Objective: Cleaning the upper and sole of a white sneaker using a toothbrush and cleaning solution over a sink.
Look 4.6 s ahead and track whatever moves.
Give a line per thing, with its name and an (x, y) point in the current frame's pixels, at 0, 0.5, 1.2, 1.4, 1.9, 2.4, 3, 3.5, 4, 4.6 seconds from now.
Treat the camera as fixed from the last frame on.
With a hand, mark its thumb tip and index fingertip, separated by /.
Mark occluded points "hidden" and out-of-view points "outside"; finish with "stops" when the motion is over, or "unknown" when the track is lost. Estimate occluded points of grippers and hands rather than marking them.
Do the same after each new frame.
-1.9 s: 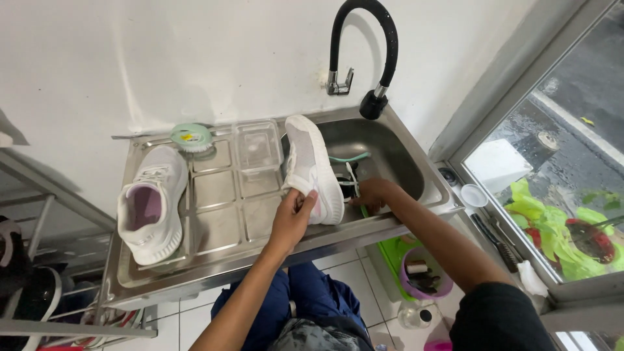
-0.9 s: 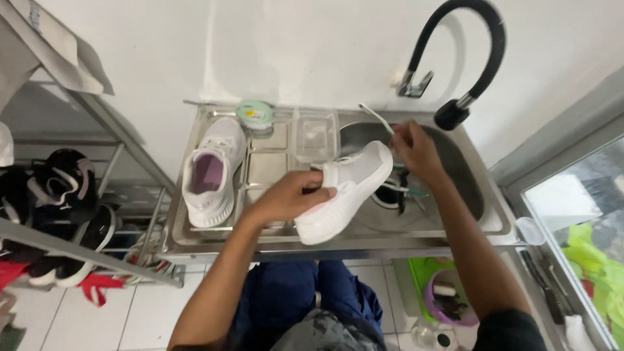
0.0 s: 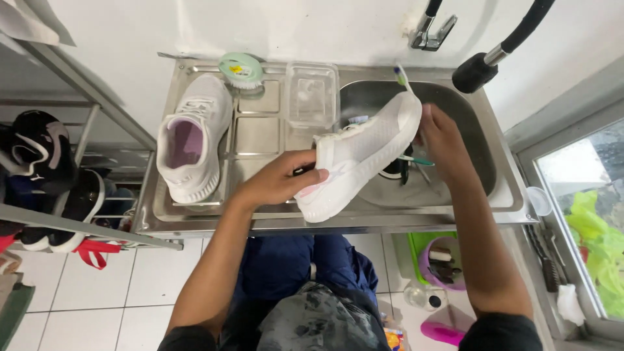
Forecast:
white sneaker: (359, 158) (357, 163) (386, 156) (377, 159) (361, 164) (358, 166) (349, 162) (344, 164) (343, 167) (336, 171)
white and green toothbrush: (410, 92) (427, 107) (356, 60) (358, 62) (402, 138) (396, 152) (378, 160) (371, 159) (378, 151) (353, 170)
left hand: (325, 170)/(340, 168) (323, 166)/(335, 165) (360, 145)/(332, 79) (375, 131)/(335, 60) (336, 184)/(311, 167) (340, 210)/(330, 166) (336, 200)/(320, 158) (331, 202)/(316, 162) stops
right hand: (428, 110)/(411, 125) (431, 111)/(404, 105) (365, 113)/(348, 86) (358, 116)/(344, 84) (412, 130)/(415, 137) (404, 139)/(414, 154) (383, 148)/(391, 160) (382, 147)/(389, 148) (342, 157)/(354, 164) (349, 150)/(359, 158)

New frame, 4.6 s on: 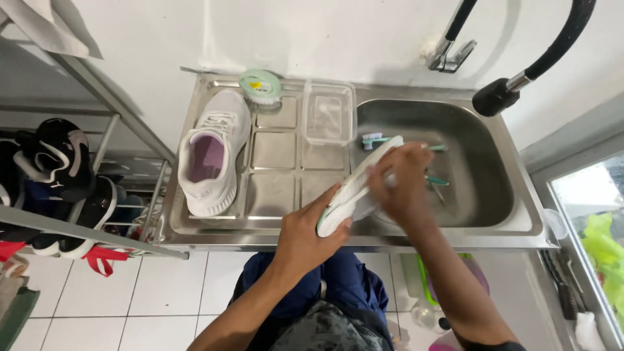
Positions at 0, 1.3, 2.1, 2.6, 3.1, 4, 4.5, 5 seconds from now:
white sneaker: (357, 191) (375, 187) (379, 191) (380, 191) (379, 192) (381, 198) stops
white and green toothbrush: (371, 189) (414, 170) (421, 175) (419, 170) (417, 182) (439, 166) (442, 160) (449, 159)
left hand: (349, 223)/(337, 185) (351, 224)/(339, 187) (350, 231)/(342, 196) (353, 227)/(344, 194) (351, 229)/(344, 195) (351, 234)/(347, 199) stops
right hand: (367, 170)/(377, 178) (425, 158)/(431, 166) (442, 170)/(445, 187) (439, 168)/(445, 181) (429, 172)/(435, 184) (457, 157)/(456, 175) (463, 153)/(469, 171) (469, 157)/(480, 171)

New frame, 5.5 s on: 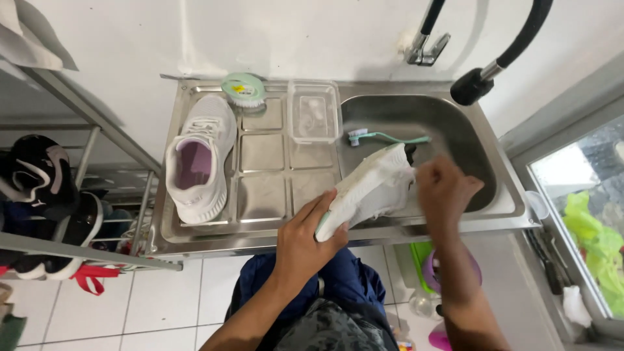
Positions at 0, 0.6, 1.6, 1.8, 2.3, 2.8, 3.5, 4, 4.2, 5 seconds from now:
white sneaker: (370, 188) (369, 188) (363, 183) (361, 181) (361, 190) (360, 191) (346, 193) (351, 179) (353, 185) (347, 182)
white and green toothbrush: (414, 173) (419, 167) (378, 194) (374, 197) (385, 180) (379, 173) (357, 194) (369, 193) (374, 172) (367, 185)
left hand: (345, 224)/(334, 190) (347, 220)/(333, 187) (344, 215)/(329, 186) (342, 217)/(327, 186) (351, 239)/(333, 181) (348, 224)/(343, 173) (346, 228)/(340, 177) (341, 223)/(331, 167) (343, 228)/(336, 177) (337, 224)/(327, 170)
right hand: (431, 170)/(432, 183) (433, 168)/(435, 180) (388, 184)/(394, 200) (386, 182)/(392, 202) (393, 160)/(399, 179) (383, 157)/(397, 166) (358, 176)/(370, 180) (374, 169)/(387, 186) (380, 155)/(387, 166) (372, 170)/(384, 175)

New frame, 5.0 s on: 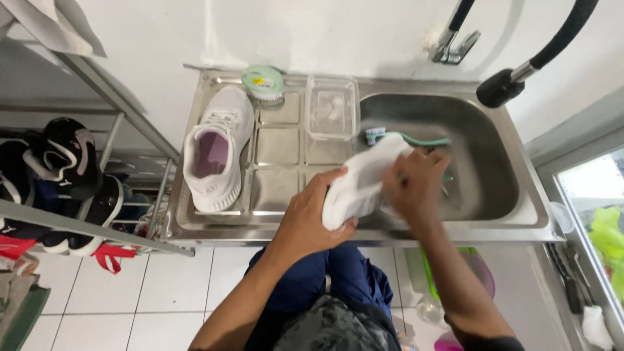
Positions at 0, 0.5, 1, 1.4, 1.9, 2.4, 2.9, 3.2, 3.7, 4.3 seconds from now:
white sneaker: (365, 181) (371, 187) (371, 186) (364, 195) (367, 200) (371, 199) (370, 197) (373, 197) (366, 202) (372, 195)
white and green toothbrush: (383, 185) (389, 171) (394, 172) (373, 189) (368, 190) (375, 181) (378, 179) (378, 176) (363, 194) (378, 170)
left hand: (351, 223)/(344, 168) (352, 224)/(345, 170) (353, 226)/(347, 171) (354, 228)/(348, 174) (354, 232)/(352, 179) stops
right hand: (389, 170)/(402, 176) (387, 150)/(399, 159) (396, 144)/(413, 161) (374, 162)/(390, 174) (365, 164)/(385, 179) (371, 161)/(390, 171) (372, 159)/(392, 170) (374, 156)/(388, 163) (359, 172)/(374, 179) (373, 143)/(391, 160)

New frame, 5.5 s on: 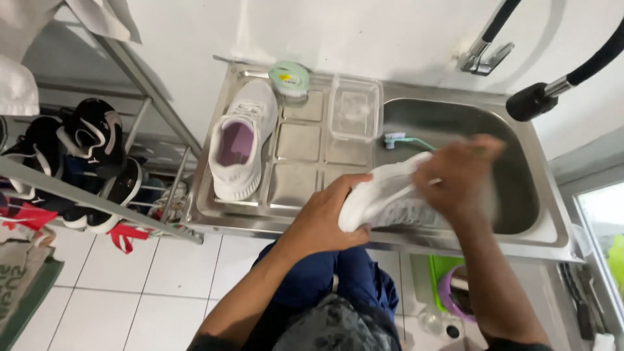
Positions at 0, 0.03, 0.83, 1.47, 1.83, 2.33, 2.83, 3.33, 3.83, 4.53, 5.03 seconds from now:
white sneaker: (392, 193) (393, 200) (390, 195) (386, 204) (394, 207) (397, 207) (399, 205) (393, 211) (394, 206) (392, 201) (397, 202)
white and green toothbrush: (413, 187) (419, 188) (405, 203) (394, 204) (409, 193) (417, 180) (420, 180) (402, 195) (403, 204) (392, 219) (417, 201)
left hand: (368, 241)/(368, 185) (369, 241)/(367, 184) (371, 237)/(367, 183) (367, 242)/(373, 194) (367, 242)/(374, 194) (364, 239)/(374, 183) (365, 239)/(370, 193) (367, 241)/(370, 197) stops
right hand: (420, 168)/(430, 186) (430, 161)/(443, 185) (417, 181)/(429, 205) (403, 179)/(414, 201) (417, 174)/(426, 184) (430, 163)/(437, 178) (425, 162)/(433, 176) (409, 180)/(420, 185) (408, 183)/(420, 192) (401, 197)/(414, 219) (435, 179)/(437, 205)

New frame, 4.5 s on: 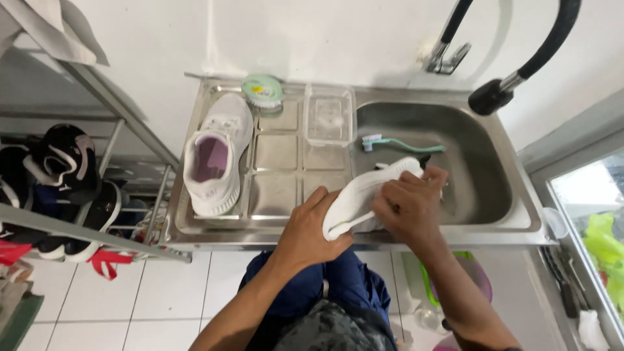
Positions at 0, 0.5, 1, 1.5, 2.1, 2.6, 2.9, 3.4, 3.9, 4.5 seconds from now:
white and green toothbrush: (372, 214) (395, 195) (387, 195) (388, 195) (374, 213) (372, 211) (376, 208) (369, 210) (381, 199) (367, 211)
left hand: (350, 231)/(347, 196) (350, 227)/(345, 196) (342, 224)/(341, 198) (342, 222)/(340, 201) (345, 223)/(341, 203) (344, 222)/(342, 201) (343, 220)/(341, 203) (343, 220)/(341, 201) (343, 221)/(340, 208) (342, 222)/(337, 206)
right hand: (379, 191)/(393, 212) (409, 171)/(414, 196) (403, 176)/(409, 195) (401, 177)/(408, 193) (387, 193)/(394, 214) (389, 191)/(396, 217) (387, 191)/(396, 209) (384, 191)/(388, 211) (396, 186)/(404, 207) (381, 193)/(388, 212)

